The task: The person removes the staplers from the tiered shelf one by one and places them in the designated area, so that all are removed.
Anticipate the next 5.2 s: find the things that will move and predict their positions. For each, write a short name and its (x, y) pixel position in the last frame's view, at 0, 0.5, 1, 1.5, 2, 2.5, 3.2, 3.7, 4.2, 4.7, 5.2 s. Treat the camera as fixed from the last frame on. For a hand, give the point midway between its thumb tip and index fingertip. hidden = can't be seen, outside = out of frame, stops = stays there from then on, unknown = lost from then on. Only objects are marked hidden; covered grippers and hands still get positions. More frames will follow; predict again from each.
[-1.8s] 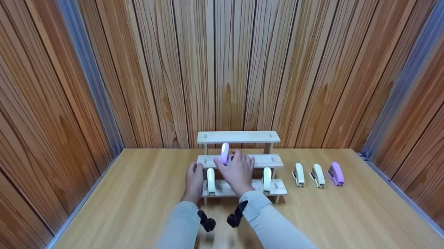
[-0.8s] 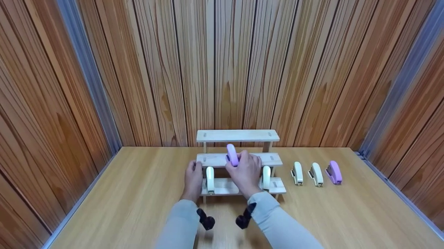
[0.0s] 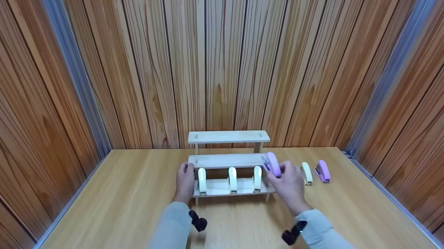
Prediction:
purple stapler: (273, 165) (306, 177) (336, 185) (351, 193) (354, 190) stops
right hand: (276, 172) (309, 184) (339, 191) (356, 198) (359, 196) (358, 195) (363, 191) (327, 185) (292, 184) (269, 184) (260, 183)

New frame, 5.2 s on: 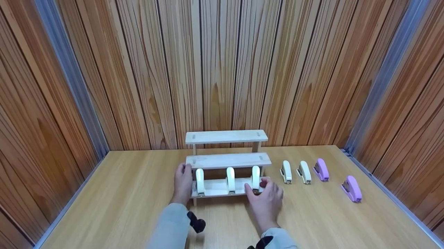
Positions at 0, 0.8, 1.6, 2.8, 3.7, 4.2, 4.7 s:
white stapler: (255, 178) (265, 178) (311, 182) (327, 187) stops
right hand: (258, 182) (269, 184) (313, 187) (333, 193) (336, 189) (305, 186) (268, 183)

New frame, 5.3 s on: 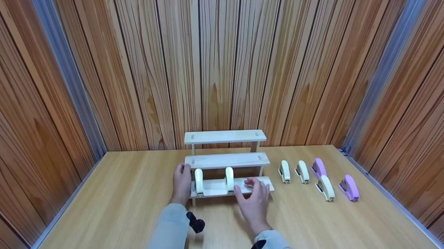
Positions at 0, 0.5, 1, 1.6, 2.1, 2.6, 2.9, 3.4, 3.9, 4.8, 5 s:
white stapler: (229, 179) (229, 179) (229, 180) (237, 178) (256, 178) (277, 177) (288, 177) (301, 180) (303, 182) (301, 185) (301, 186)
right hand: (244, 183) (233, 184) (233, 186) (242, 185) (261, 185) (282, 184) (293, 184) (307, 186) (308, 187) (305, 193) (306, 192)

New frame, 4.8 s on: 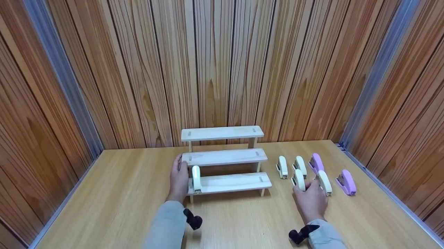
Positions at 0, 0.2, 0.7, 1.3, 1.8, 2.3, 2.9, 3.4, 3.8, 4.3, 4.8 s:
white stapler: (196, 178) (196, 178) (196, 178) (196, 178) (196, 178) (196, 178) (196, 178) (197, 180) (210, 179) (242, 176) (273, 177)
right hand: (303, 188) (303, 188) (293, 180) (252, 180) (235, 180) (215, 181) (200, 182) (200, 184) (213, 186) (246, 185) (276, 184)

